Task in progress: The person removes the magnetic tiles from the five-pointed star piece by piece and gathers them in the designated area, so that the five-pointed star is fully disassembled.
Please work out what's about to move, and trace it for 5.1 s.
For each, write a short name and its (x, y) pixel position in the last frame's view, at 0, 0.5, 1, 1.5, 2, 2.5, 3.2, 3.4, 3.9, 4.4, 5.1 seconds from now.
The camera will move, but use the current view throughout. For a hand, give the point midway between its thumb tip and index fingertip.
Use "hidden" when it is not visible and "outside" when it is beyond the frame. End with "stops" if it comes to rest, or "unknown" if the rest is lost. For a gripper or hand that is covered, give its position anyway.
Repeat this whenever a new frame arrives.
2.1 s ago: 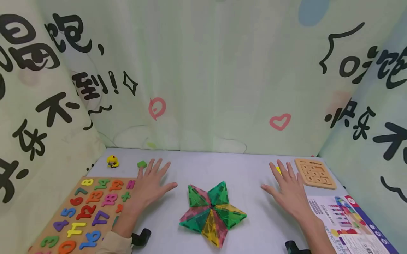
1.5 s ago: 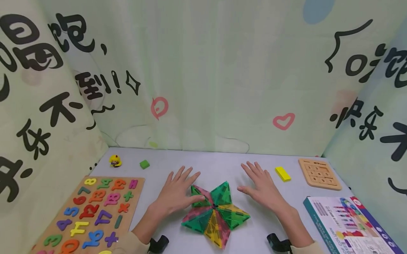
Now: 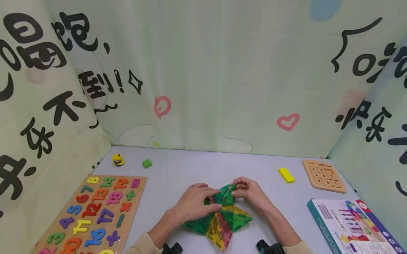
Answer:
green triangular magnetic tile: (229, 198) (229, 196) (239, 186) (243, 173) stops
teal-green triangular magnetic tile: (222, 194) (222, 194) (222, 194) (222, 194) (222, 194) (222, 194) (221, 196) (221, 197) (222, 197) (233, 174) (241, 163)
right hand: (236, 187) (238, 187) (251, 177) (256, 167) (255, 169) (252, 173) (232, 187) (233, 187) (235, 187) (248, 171) (256, 161)

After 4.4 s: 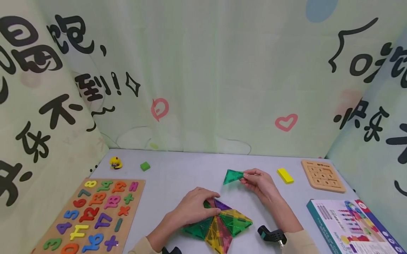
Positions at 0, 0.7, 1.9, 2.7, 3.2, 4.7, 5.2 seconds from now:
teal-green triangular magnetic tile: (232, 176) (240, 164) stops
purple triangular magnetic tile: (222, 205) (222, 205) (222, 205) (223, 206) (220, 205) (241, 193) (241, 193)
left hand: (226, 201) (226, 204) (226, 205) (226, 202) (226, 197) (228, 208) (227, 209)
right hand: (247, 172) (255, 162) (235, 201) (230, 203) (225, 199) (242, 206) (241, 204)

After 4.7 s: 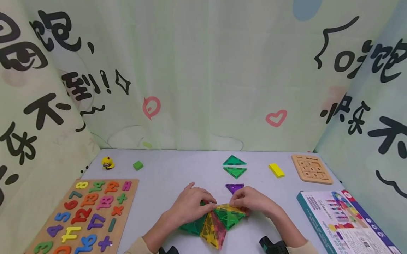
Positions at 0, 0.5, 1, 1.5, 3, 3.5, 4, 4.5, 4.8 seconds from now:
yellow triangular magnetic tile: (229, 207) (227, 206) (227, 203) (230, 199) hidden (264, 185) stops
right hand: (235, 201) (234, 199) (235, 194) (239, 189) (252, 185) (233, 202) (236, 210) stops

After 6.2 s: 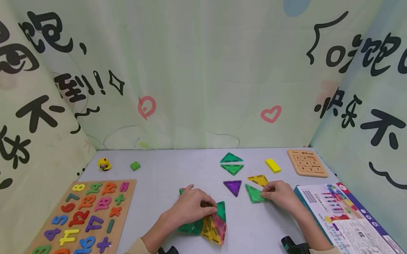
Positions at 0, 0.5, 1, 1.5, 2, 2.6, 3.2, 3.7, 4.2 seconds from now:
teal-green triangular magnetic tile: (221, 210) (221, 210) (221, 210) (223, 212) (223, 214) (243, 211) (251, 210) stops
right hand: (266, 193) (267, 192) (233, 201) (229, 206) (232, 206) (253, 207) (264, 208) (255, 203) (228, 219)

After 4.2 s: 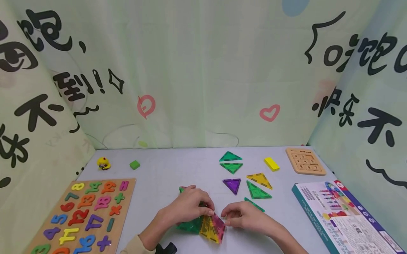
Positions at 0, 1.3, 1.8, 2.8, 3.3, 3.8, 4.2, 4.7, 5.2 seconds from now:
pink triangular magnetic tile: (219, 225) (218, 220) (217, 195) (203, 158) stops
multicolored magnetic tile star: (194, 224) (194, 224) (194, 224) (194, 224) (194, 224) (194, 224) (196, 204) (199, 207) (195, 216)
left hand: (219, 211) (220, 209) (214, 189) (200, 161) (202, 160) (195, 186) (194, 189) (192, 193) (203, 200)
right hand: (228, 217) (222, 217) (222, 222) (222, 223) (222, 224) (222, 223) (219, 223) (220, 223) (218, 220)

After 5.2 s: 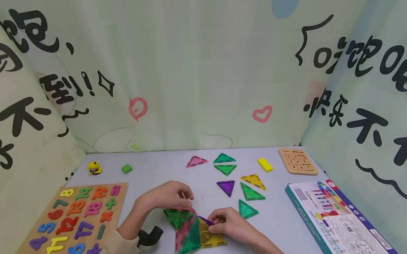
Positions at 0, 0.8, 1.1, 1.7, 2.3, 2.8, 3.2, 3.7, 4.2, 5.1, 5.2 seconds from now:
yellow triangular magnetic tile: (209, 236) (211, 235) (210, 234) (209, 223) (202, 192) (194, 177) (199, 175) stops
purple triangular magnetic tile: (206, 221) (210, 223) (210, 222) (208, 235) (208, 219) (208, 219) (208, 219) (208, 219) (210, 218) (213, 215) (213, 215)
multicolored magnetic tile star: (185, 227) (186, 234) (186, 234) (188, 228) (188, 223) (188, 222) (188, 222) (188, 222) (189, 227) (194, 239) (194, 240)
left hand: (197, 203) (213, 220) (213, 219) (210, 208) (199, 184) (192, 174) (199, 171) (198, 175) (207, 214) stops

